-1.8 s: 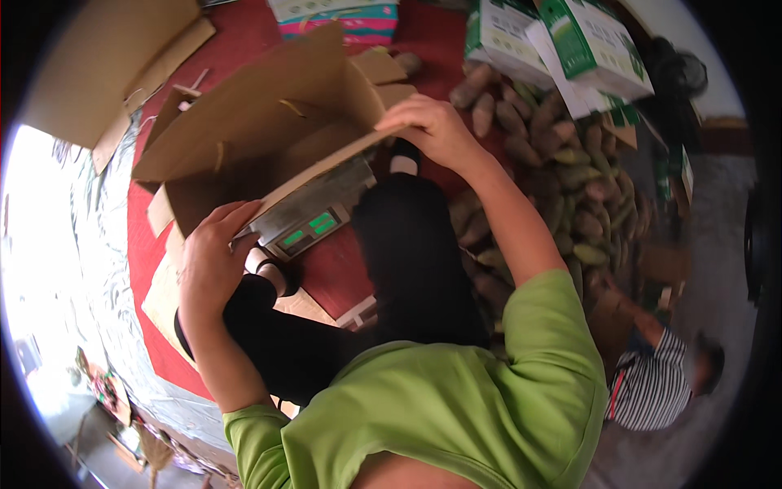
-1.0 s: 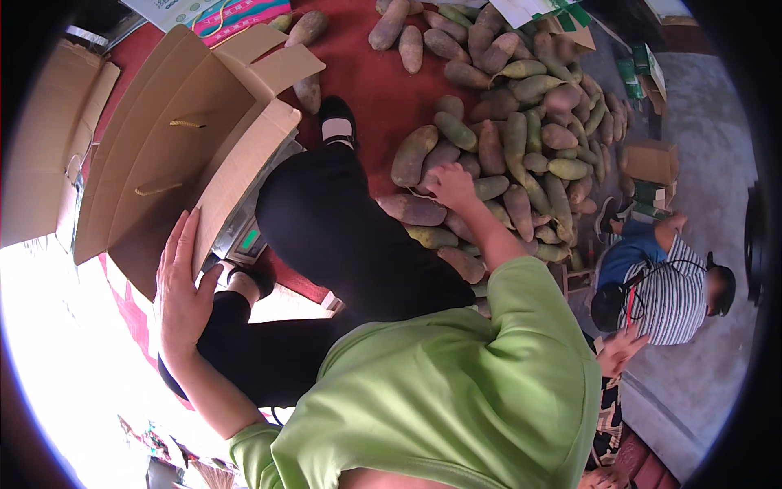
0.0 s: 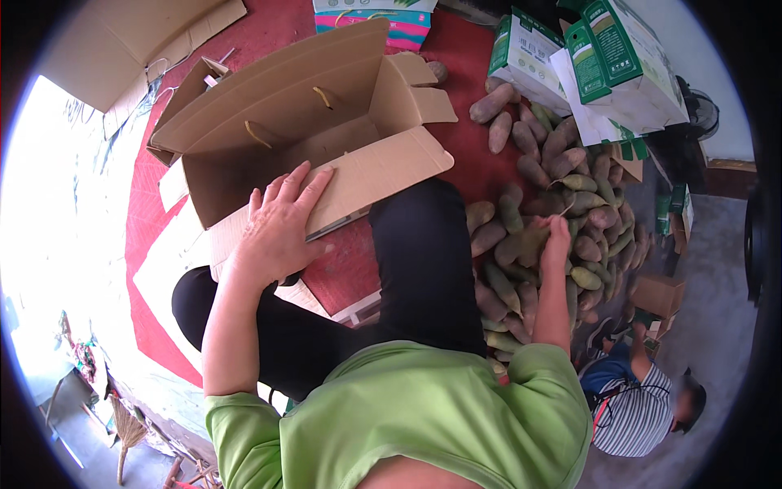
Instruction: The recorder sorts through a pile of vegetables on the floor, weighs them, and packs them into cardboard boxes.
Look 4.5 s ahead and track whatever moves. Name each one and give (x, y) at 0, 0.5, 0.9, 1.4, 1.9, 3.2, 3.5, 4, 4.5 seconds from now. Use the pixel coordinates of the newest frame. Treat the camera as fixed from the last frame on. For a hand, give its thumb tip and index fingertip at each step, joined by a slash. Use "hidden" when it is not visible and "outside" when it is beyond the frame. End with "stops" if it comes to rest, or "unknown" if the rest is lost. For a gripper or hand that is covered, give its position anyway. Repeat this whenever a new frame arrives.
open cardboard box with yellow rope handles: (299, 141) (298, 140) (312, 117) (306, 128) (328, 119) (303, 135) (301, 143) (292, 158) (289, 158)
stout green radish: (530, 242) (423, 70) hidden hidden hidden hidden hidden hidden hidden
long olive-green radish: (556, 242) (556, 242) (556, 242) (556, 242) (552, 238) (549, 221) (530, 147) (331, 128) (290, 152)
left hand: (319, 249)/(326, 169) (322, 241)/(326, 168) (318, 242)/(329, 169) (300, 235)/(320, 166) (297, 231)/(318, 165) (296, 223)/(321, 169) (297, 216)/(318, 168) (296, 221)/(302, 192) (295, 222)/(301, 192)
right hand: (551, 216)/(545, 223) (482, 1)/outside (308, 140)/(305, 137) (337, 85)/(328, 76) (537, 256)/(539, 256) (553, 237)/(541, 239) (556, 182)/(540, 180) (349, 124)/(370, 127) (276, 167)/(271, 148)

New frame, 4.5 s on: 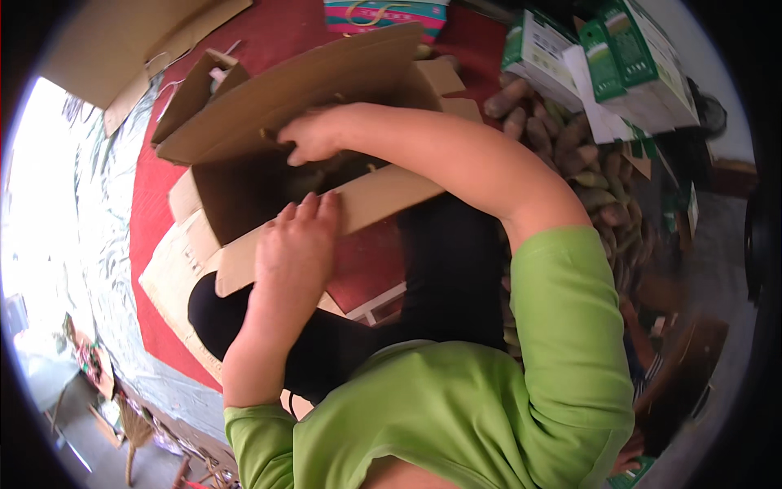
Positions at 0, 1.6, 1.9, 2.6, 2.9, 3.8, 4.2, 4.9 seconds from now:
open cardboard box with yellow rope handles: (312, 159) (350, 139) (329, 147) (319, 153) (321, 157) (351, 139) (351, 136) (321, 153)
long green radish with root tail: hidden hidden (541, 213) (469, 84) (361, 121) (344, 140) stops
green radish with yellowish tip: hidden hidden hidden hidden hidden (531, 256) (519, 259) (553, 160)
left hand: (319, 228)/(324, 195) (307, 234)/(328, 192) (311, 243)/(326, 191) (314, 234)/(327, 191) (309, 234)/(329, 190) (303, 235)/(323, 188) (305, 235)/(325, 189) (323, 235)/(324, 196)
right hand: (293, 166)/(286, 145) (522, 210)/(522, 197) (536, 218)/(538, 200) (558, 105)/(562, 70) (410, 92)/(405, 68) (506, 256)/(512, 254) (519, 251)/(534, 257) (546, 172)/(568, 145)

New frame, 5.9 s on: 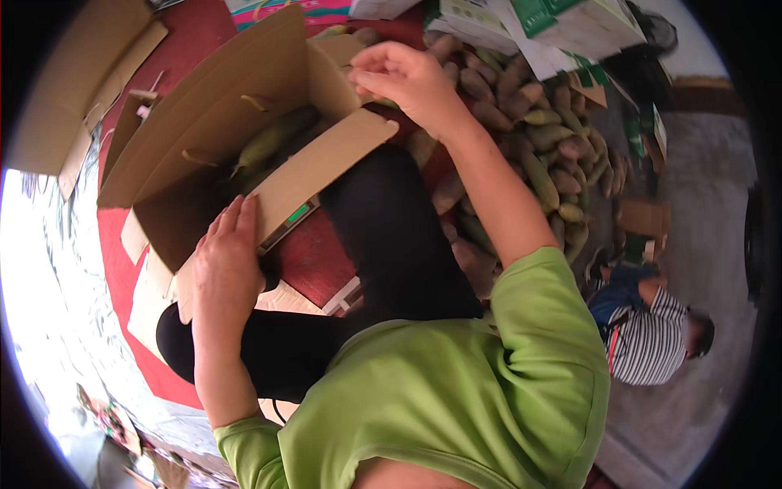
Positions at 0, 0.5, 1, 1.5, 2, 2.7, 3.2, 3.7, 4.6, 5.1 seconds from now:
open cardboard box with yellow rope handles: (244, 153) (265, 135) (266, 133) (241, 153) (227, 165) (227, 164) (257, 147) (248, 139) (264, 137) (252, 148)
pale green radish with long root: hidden (486, 240) (479, 235) (477, 234) (477, 188) (209, 157) (228, 169) stops
left hand: (237, 241)/(248, 195) (246, 238)/(247, 194) (243, 240)/(243, 192) (257, 255)/(249, 198) (264, 243)/(252, 205) (251, 241)/(250, 204) (247, 246)/(250, 199) (247, 243)/(249, 196) (264, 273)/(253, 205) (263, 272)/(254, 201)
right hand: (359, 79)/(355, 67) (426, 227)/(426, 224) (469, 239)/(480, 225) (480, 240)/(483, 230) (474, 202)/(484, 181) (227, 160)/(211, 119) (431, 143)/(428, 136) (424, 210)/(423, 208) (369, 101)/(371, 96) (386, 106)/(387, 100)

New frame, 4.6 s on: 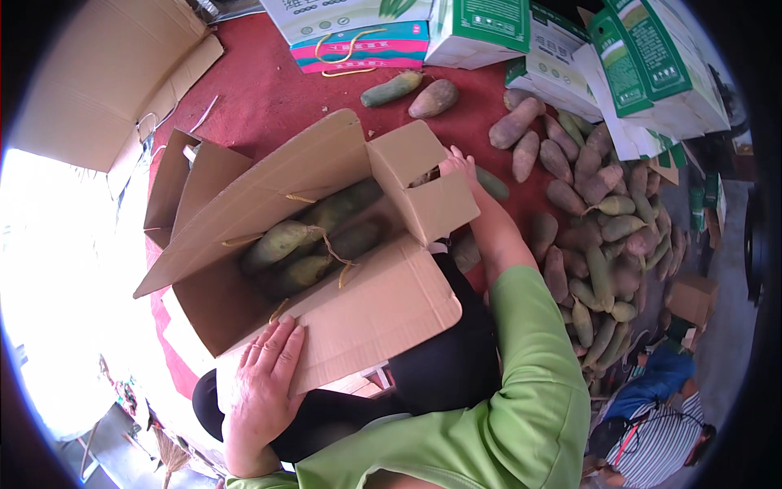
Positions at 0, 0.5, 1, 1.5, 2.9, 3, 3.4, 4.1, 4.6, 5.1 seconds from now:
open cardboard box with yellow rope handles: (312, 244) (297, 260) (283, 272) (276, 286) (307, 262) (312, 261) (319, 264) (321, 270) (283, 300) (273, 311)
slender green radish: (486, 181) (495, 186) (516, 194) (542, 157) (355, 211) stops
smooth curved green radish: (600, 276) (600, 276) (600, 276) (600, 276) (600, 276) (600, 276) (596, 269) (585, 265) (574, 232) (297, 280)
left hand: (303, 386)/(296, 328) (303, 385)/(297, 325) (311, 370)/(297, 321) (316, 364)/(298, 318) (301, 373)/(300, 321) (305, 375)/(300, 321) (305, 395)/(296, 326) (324, 394)/(309, 330) (315, 380)/(306, 334) (291, 368)/(294, 334)
right hand: (436, 168)/(439, 161) (454, 177)/(456, 169) (520, 186)/(520, 176) (616, 146)/(599, 130) (534, 256)/(533, 249) (554, 265)/(555, 260) (590, 293)/(612, 282) (572, 285)/(585, 284) (580, 254)/(577, 243) (342, 290)/(340, 227)

